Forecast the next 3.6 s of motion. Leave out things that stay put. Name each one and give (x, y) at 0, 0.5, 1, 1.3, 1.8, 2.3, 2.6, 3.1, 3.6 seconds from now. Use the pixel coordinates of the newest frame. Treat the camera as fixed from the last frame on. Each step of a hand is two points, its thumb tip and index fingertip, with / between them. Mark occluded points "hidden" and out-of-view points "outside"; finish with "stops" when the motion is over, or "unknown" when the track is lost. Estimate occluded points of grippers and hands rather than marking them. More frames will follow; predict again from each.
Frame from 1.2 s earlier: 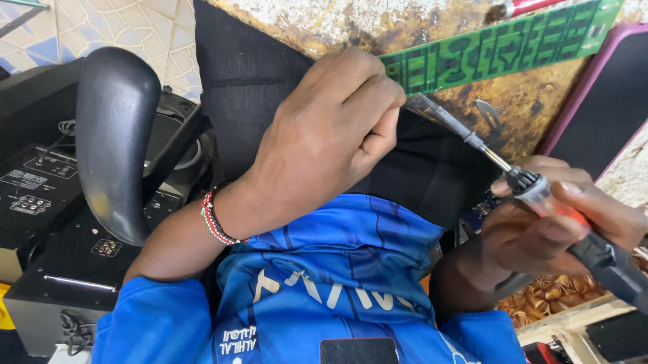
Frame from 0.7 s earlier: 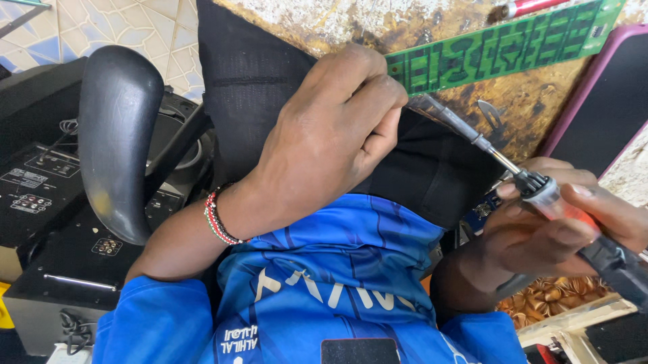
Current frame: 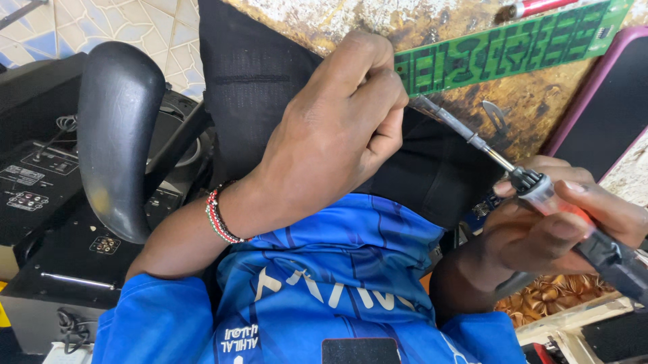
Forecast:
soldering iron with red and black handle: (540, 194) (538, 193) (544, 195) (543, 195) (538, 193) (545, 197) (545, 197) (546, 196) (567, 209)
left hand: (378, 90)/(376, 116) (376, 92)/(376, 116) (381, 93)/(379, 109) (378, 95)/(377, 109) (380, 91)/(379, 109) (378, 92)/(379, 109) (378, 92)/(378, 108) (380, 90)/(380, 108) (393, 84)/(392, 104)
right hand: (573, 226)/(556, 197) (563, 230)/(559, 186) (568, 236)/(572, 192) (565, 235)/(572, 192) (568, 226)/(540, 198) (575, 236)/(574, 199) (573, 235)/(572, 196) (574, 232)/(576, 200) (598, 254)/(590, 205)

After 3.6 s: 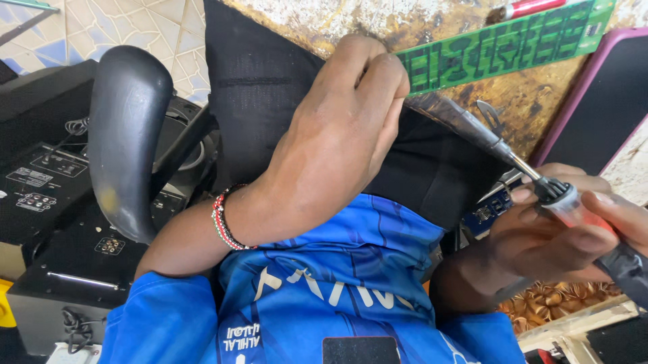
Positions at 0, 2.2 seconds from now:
left hand: (394, 83)/(393, 101) (421, 81)/(421, 70)

